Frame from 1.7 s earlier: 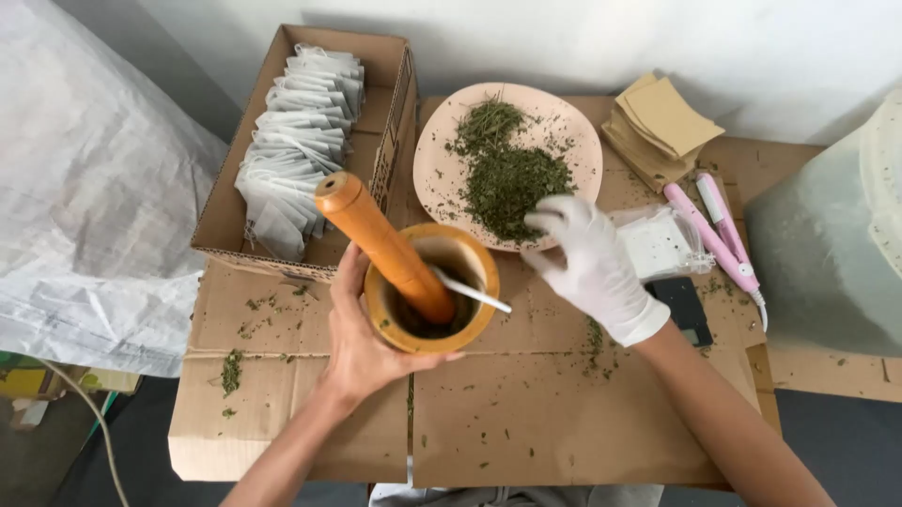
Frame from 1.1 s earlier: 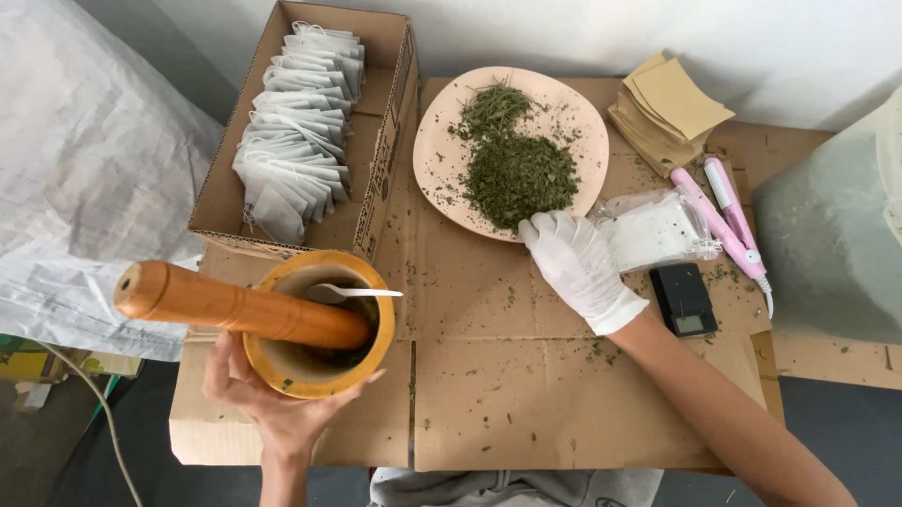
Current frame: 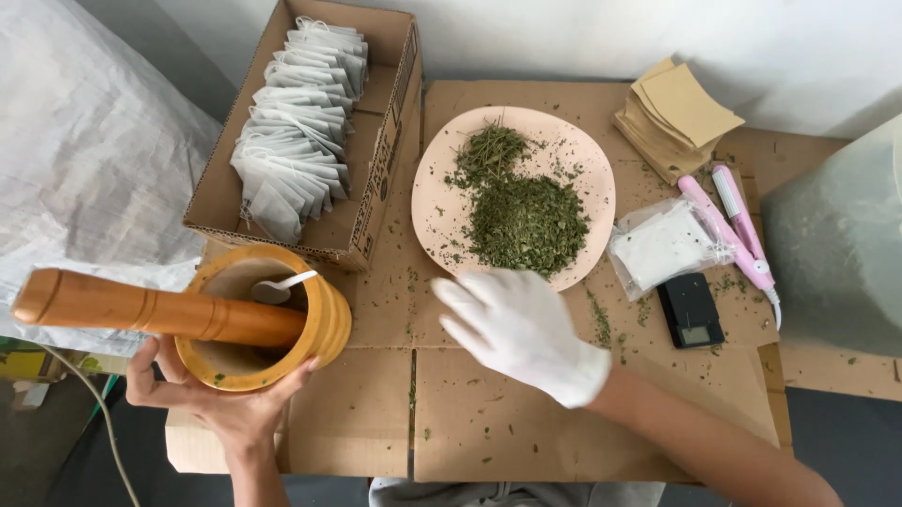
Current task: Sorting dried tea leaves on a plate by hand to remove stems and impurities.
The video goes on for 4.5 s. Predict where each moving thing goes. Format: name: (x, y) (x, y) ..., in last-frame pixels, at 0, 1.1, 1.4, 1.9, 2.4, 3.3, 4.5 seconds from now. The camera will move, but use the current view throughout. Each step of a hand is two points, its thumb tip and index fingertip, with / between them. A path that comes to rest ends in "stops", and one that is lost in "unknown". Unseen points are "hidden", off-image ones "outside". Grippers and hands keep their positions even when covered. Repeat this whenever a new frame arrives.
wooden mortar with pestle and spoon: (262, 317) (265, 263) (266, 264) (264, 268) (265, 261) stops
cardboard box of tea bags: (310, 135) (318, 102) stops
left hand: (313, 350)/(161, 338) (315, 302)/(178, 277) (318, 305)/(173, 280) (316, 315)/(170, 282) (451, 343)/(431, 307) (502, 270)/(518, 251) (471, 232)/(481, 202)
right hand: (441, 315)/(443, 288) (367, 223)/(362, 224) (363, 220)/(363, 222) (380, 243)/(364, 194) (594, 200)/(610, 162) (531, 240)/(525, 219) (503, 226)/(501, 184)

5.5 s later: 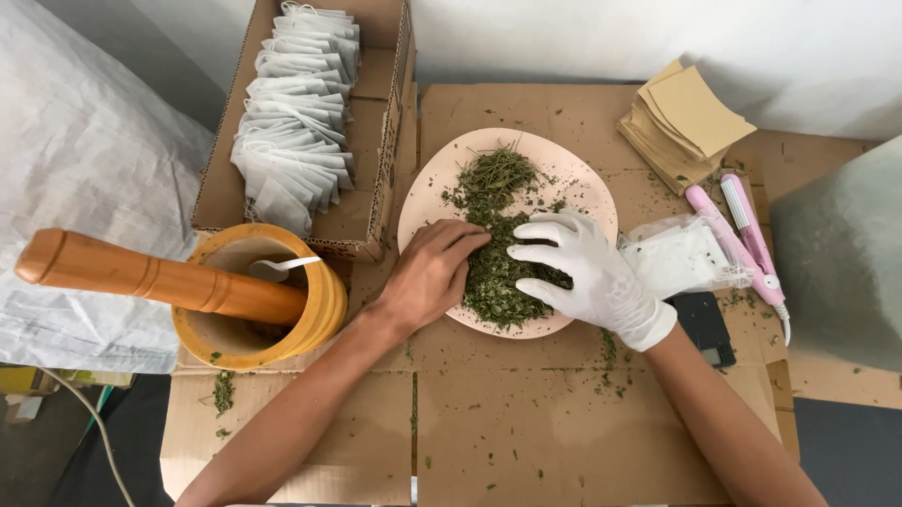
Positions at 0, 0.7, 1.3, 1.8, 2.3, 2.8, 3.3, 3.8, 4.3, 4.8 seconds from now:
left hand: (461, 257)/(489, 243) (474, 251)/(475, 246) (483, 217)/(495, 208) (509, 150)/(518, 146) (513, 298)/(513, 245) (492, 270)/(502, 252) (493, 271)/(498, 253) (485, 264)/(490, 253) (482, 247)/(486, 246) (500, 152)/(503, 149)
right hand: (516, 284)/(510, 253) (553, 260)/(549, 233) (552, 263)/(547, 238) (553, 264)/(550, 239) (534, 283)/(538, 242) (551, 255)/(549, 243) (546, 259)/(544, 243) (548, 259)/(545, 243) (550, 261)/(544, 246) (556, 258)/(551, 247)

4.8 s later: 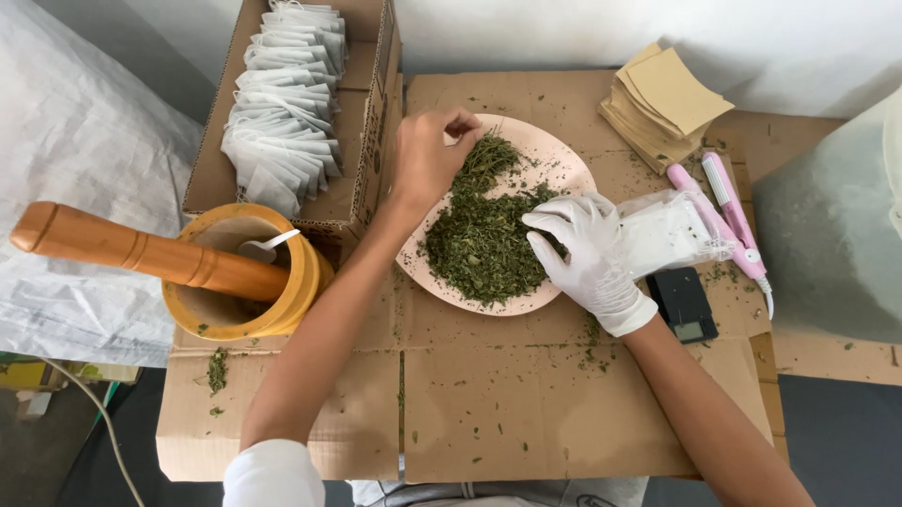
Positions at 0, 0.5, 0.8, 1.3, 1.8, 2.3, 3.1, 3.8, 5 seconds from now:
left hand: (477, 132)/(479, 129) (492, 227)/(499, 219) (487, 251)/(493, 235) (492, 245)/(495, 244) (478, 233)/(482, 229) (481, 256)/(483, 236) (491, 254)/(497, 251) (495, 255)/(497, 247) (473, 173)/(477, 160)
right hand: (530, 231)/(525, 220) (514, 242)/(519, 226) (520, 231)/(517, 227) (524, 227)/(517, 224) (517, 237)/(514, 231) (533, 224)/(523, 221) (508, 250)/(505, 241) (513, 239)/(510, 237) (519, 237)/(522, 225)

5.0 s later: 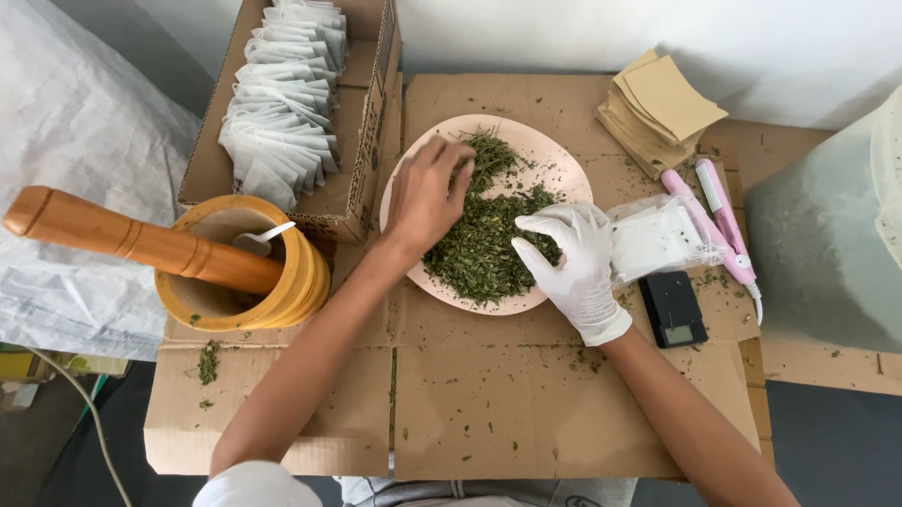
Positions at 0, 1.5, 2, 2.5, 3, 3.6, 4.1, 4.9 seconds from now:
left hand: (470, 172)/(474, 159) (464, 233)/(472, 229) (461, 212)/(459, 208) (466, 147)/(464, 146) (487, 224)/(483, 196) (474, 239)/(482, 223) (467, 236)/(485, 223) (466, 240)/(475, 232)
right hand: (513, 236)/(517, 224) (517, 225)/(514, 221) (517, 226)/(514, 216) (520, 227)/(515, 219) (525, 223)/(519, 217) (524, 224)/(517, 217) (500, 242)/(502, 221) (482, 245)/(490, 246)

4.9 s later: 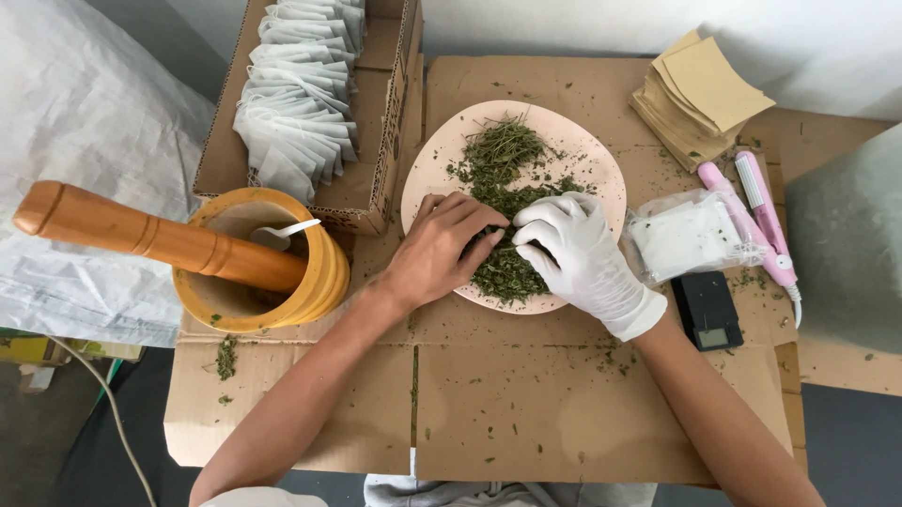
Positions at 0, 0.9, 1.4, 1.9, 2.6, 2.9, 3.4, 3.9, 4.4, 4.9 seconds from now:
left hand: (494, 238)/(503, 229) (504, 247)/(504, 244) (482, 221)/(483, 212) (487, 232)/(498, 223) (464, 215)/(476, 198) (484, 255)/(488, 228) (486, 239)/(496, 226) (495, 246)/(498, 224) (510, 254)/(513, 227) (515, 255)/(518, 240)
right hand: (511, 243)/(519, 243) (524, 241)/(522, 232) (545, 209)/(543, 206) (514, 146)/(506, 135) (526, 219)/(499, 223) (527, 248)/(523, 220) (548, 226)/(540, 210) (559, 251)/(568, 225) (533, 243)/(535, 225) (523, 248)/(526, 224)

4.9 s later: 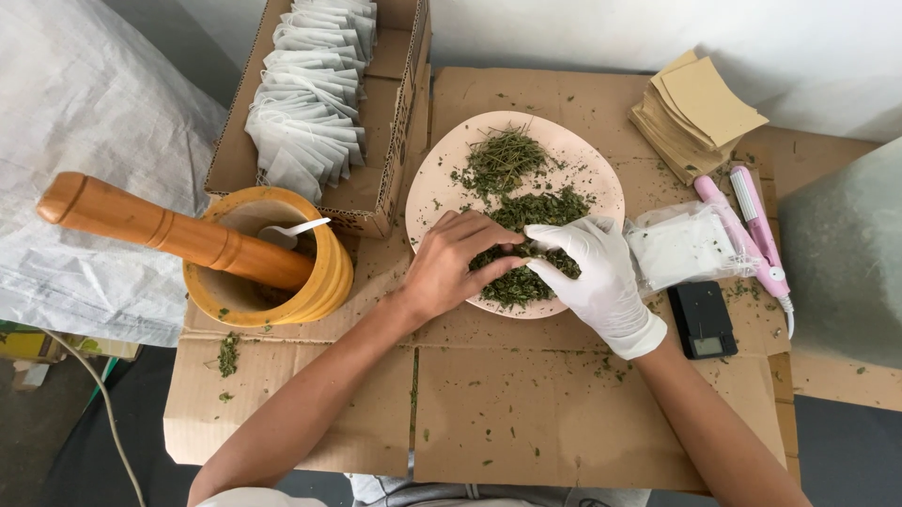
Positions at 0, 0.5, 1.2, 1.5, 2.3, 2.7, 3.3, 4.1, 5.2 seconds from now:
left hand: (518, 261)/(522, 246) (504, 243)/(505, 242) (494, 227)/(491, 231) (494, 228)/(491, 229) (497, 234)/(491, 235) (493, 237)/(494, 233) (492, 234)/(492, 231) stops
right hand: (526, 254)/(530, 231) (541, 240)/(541, 225) (554, 239)/(551, 232) (523, 258)/(521, 241) (544, 238)/(536, 225) (552, 256)/(560, 210) (559, 230)/(555, 214) (552, 244)/(559, 242) (552, 253)/(554, 253)

